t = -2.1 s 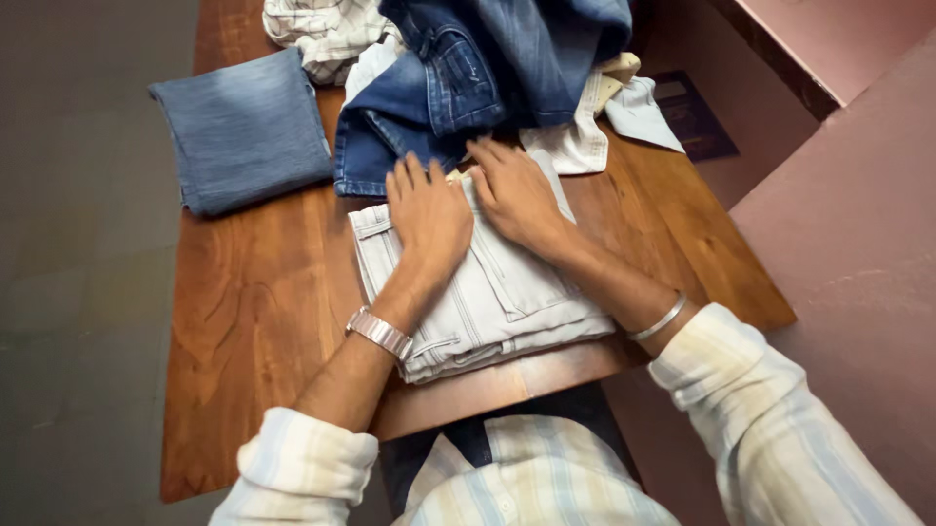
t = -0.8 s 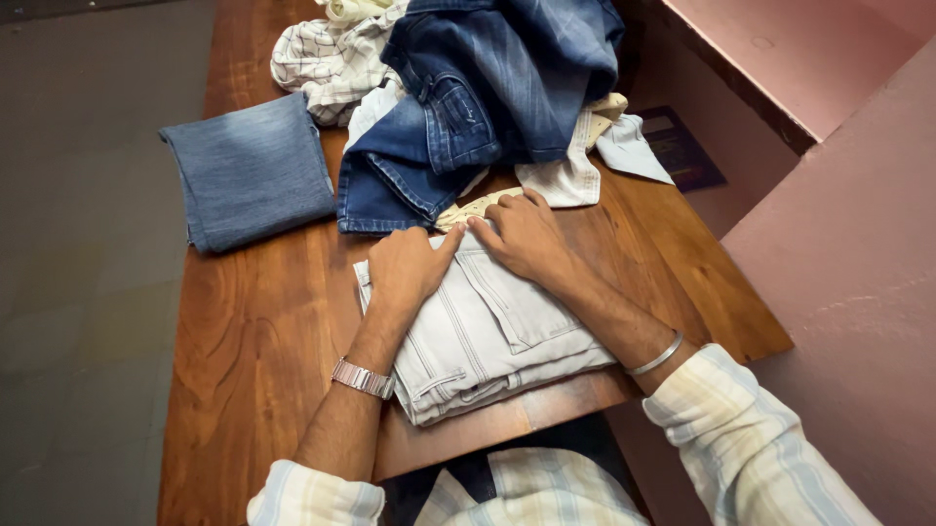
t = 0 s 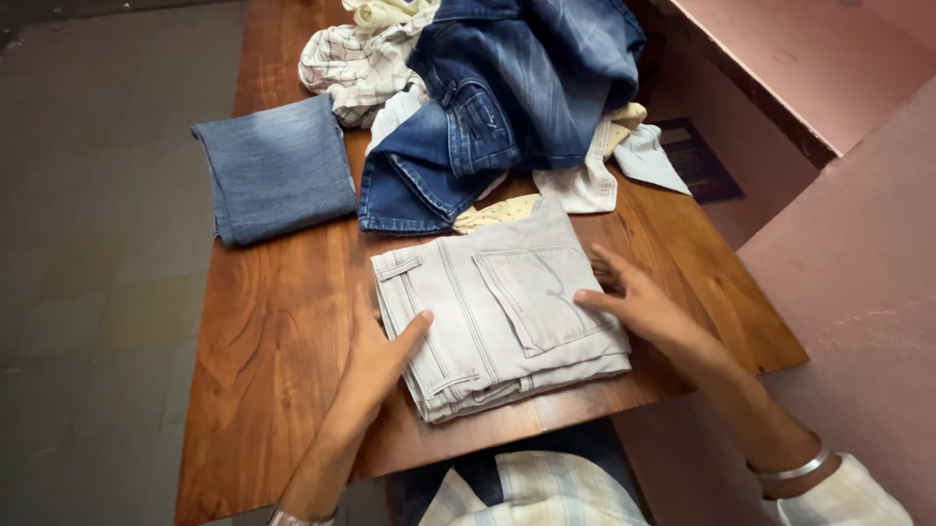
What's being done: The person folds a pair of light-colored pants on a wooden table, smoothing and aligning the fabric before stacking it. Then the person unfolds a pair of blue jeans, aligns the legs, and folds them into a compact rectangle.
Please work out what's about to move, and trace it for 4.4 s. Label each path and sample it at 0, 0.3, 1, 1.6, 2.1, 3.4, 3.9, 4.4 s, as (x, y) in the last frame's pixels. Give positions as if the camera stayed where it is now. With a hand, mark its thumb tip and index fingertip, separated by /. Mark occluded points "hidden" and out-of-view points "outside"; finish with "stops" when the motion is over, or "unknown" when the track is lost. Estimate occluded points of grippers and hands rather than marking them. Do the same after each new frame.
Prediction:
light gray jeans: (500, 311) (506, 334) (528, 288) (513, 320) stops
left hand: (424, 318)/(360, 287) (424, 319)/(430, 310) (412, 317)/(430, 292) (449, 372)/(468, 334) (493, 300)/(471, 254) (497, 297)/(470, 255) (488, 296)/(470, 255) (488, 296)/(469, 254)
right hand: (578, 298)/(593, 247) (582, 293)/(574, 268) (608, 289)/(600, 248) (609, 270)/(591, 254) (495, 304)/(497, 254) (526, 280)/(540, 223) (502, 317)/(502, 252) (519, 313)/(533, 249)

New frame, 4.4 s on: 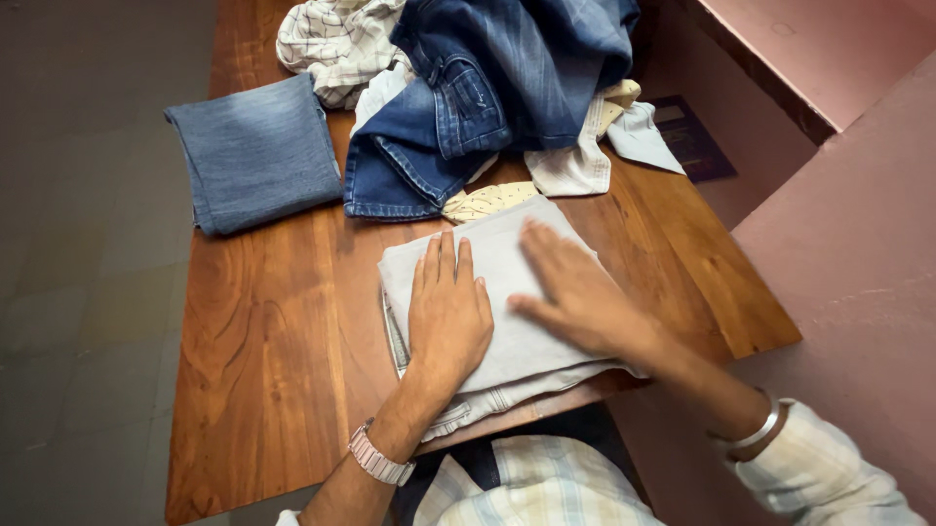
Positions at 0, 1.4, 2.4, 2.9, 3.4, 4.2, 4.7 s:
light gray jeans: (503, 308) (512, 313) (500, 358) (508, 287) (513, 304) (619, 254) (549, 278)
left hand: (481, 282)/(461, 239) (444, 316)/(381, 265) (376, 311)/(394, 283) (372, 342)/(433, 378) (424, 325)/(405, 308) (515, 301)/(484, 244) (437, 320)/(404, 267)
right hand: (514, 299)/(527, 233) (582, 294)/(595, 244) (582, 386)/(558, 328) (602, 221)/(609, 186) (559, 235)/(581, 197) (748, 234)/(741, 205) (721, 262)/(758, 239)

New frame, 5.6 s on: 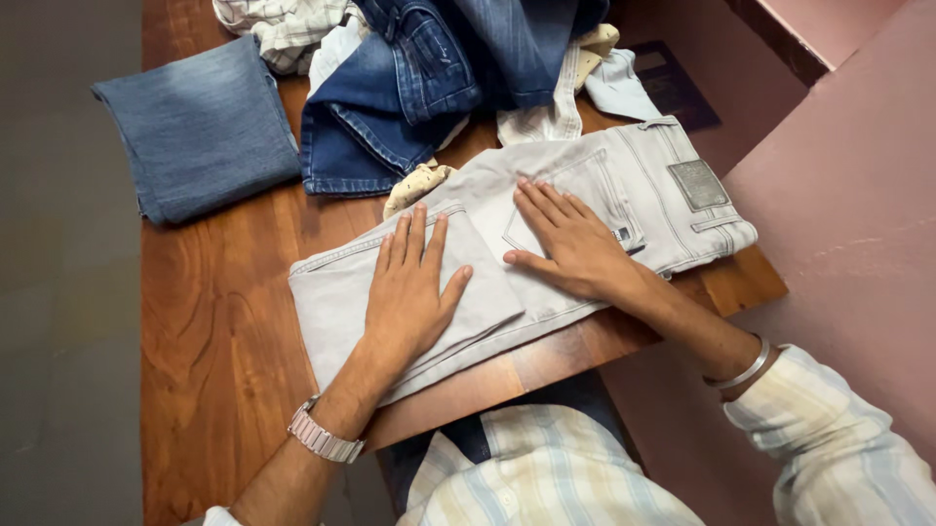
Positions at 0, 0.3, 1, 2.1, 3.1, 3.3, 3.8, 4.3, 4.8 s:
light gray jeans: (519, 248) (519, 248) (519, 248) (519, 248) (519, 248) (532, 259) (520, 260) (431, 228) (386, 279)
left hand: (468, 270)/(438, 217) (469, 270)/(439, 217) (468, 272)/(438, 218) (474, 278)/(449, 222) (473, 276)/(450, 219) (472, 274)/(449, 222) (380, 218)/(420, 217) (301, 208)/(389, 185) (189, 267)/(279, 224)
right hand: (508, 258)/(522, 189) (537, 218)/(572, 159) (516, 213)/(531, 150) (662, 211)/(705, 165) (736, 258)/(793, 222) (738, 257)/(737, 228) (652, 213)/(673, 165) (477, 302)/(482, 252) (389, 378)/(351, 370)

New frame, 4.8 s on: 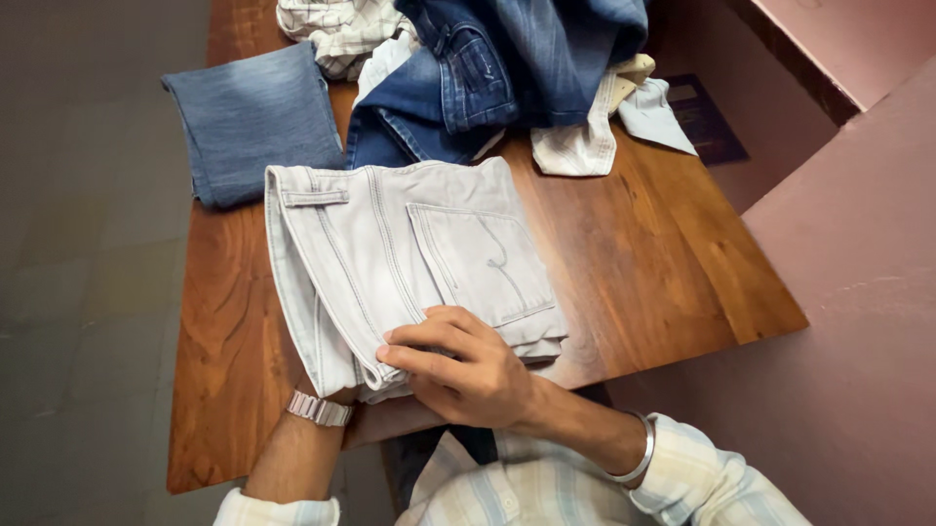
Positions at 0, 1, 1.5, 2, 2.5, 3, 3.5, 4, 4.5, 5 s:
light gray jeans: (421, 275) (425, 285) (476, 283) (475, 275) stops
left hand: (245, 246)/(331, 215) (385, 288)/(349, 247) (427, 266)/(425, 209) (411, 230)/(381, 187) (403, 202)/(383, 162) (378, 182)/(380, 154) (449, 210)/(432, 162) (514, 332)/(475, 270) (505, 341)/(478, 284) (461, 369)/(491, 324)
right hand: (418, 366)/(388, 351) (428, 360)/(391, 296) (450, 382)/(438, 285) (435, 322)/(417, 226) (440, 246)/(438, 164) (427, 323)/(405, 239) (455, 229)/(456, 157) (493, 325)/(471, 256) (534, 286)/(516, 213) (598, 204)/(592, 198)

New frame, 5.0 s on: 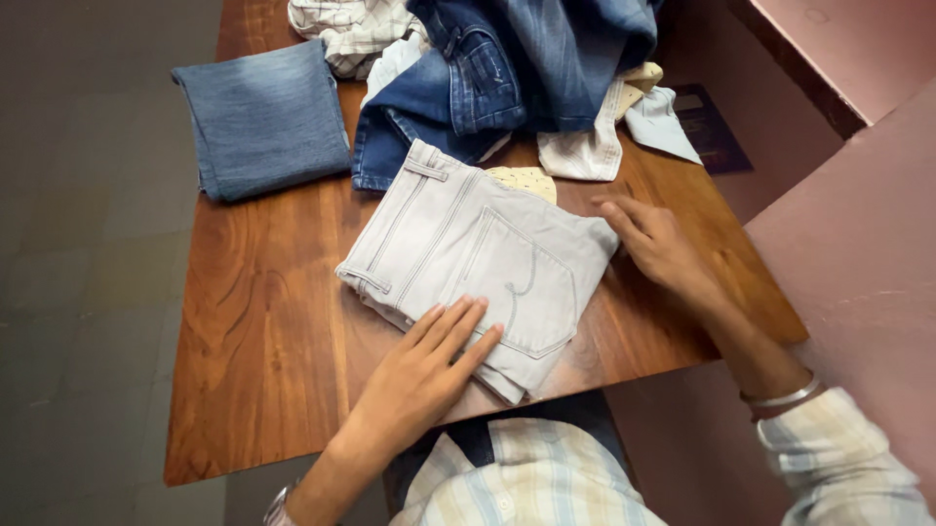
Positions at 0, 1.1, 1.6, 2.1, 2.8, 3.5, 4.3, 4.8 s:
light gray jeans: (478, 266) (504, 271) stops
left hand: (462, 368)/(493, 324) (409, 214)/(417, 203) (469, 242)/(452, 184) (480, 245)/(434, 197) (481, 291)/(460, 234) (485, 285)/(454, 238) (487, 283)/(461, 236) (472, 228)/(442, 188)
right hand: (602, 208)/(596, 201) (569, 172)/(573, 144) (463, 243)/(466, 180) (471, 230)/(497, 174) (444, 313)/(463, 235) (462, 302)/(483, 245) (499, 267)/(502, 218) (471, 213)/(497, 165)

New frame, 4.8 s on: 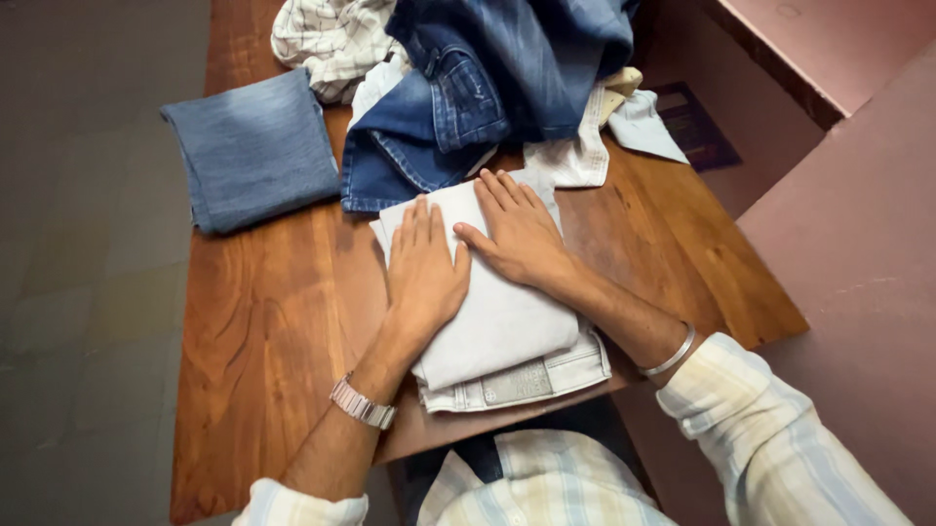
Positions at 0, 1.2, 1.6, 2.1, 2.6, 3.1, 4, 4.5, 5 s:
light gray jeans: (488, 289) (488, 289) (488, 289) (488, 289) (488, 289) (488, 289) (469, 344) (295, 185) (311, 157)
left hand: (462, 243)/(430, 205) (442, 224)/(383, 197) (469, 284)/(446, 230) (470, 304)/(429, 260) (491, 331)/(454, 283) (493, 339)/(446, 289) (392, 331)/(412, 327) (197, 156)/(224, 152) (245, 152)/(244, 161)
right hand: (460, 228)/(483, 179) (494, 195)/(528, 151) (457, 285)/(464, 223) (508, 303)/(526, 239) (488, 369)/(488, 286) (534, 330)/(546, 264) (531, 281)/(512, 258) (373, 138)/(379, 111) (360, 123)/(366, 111)

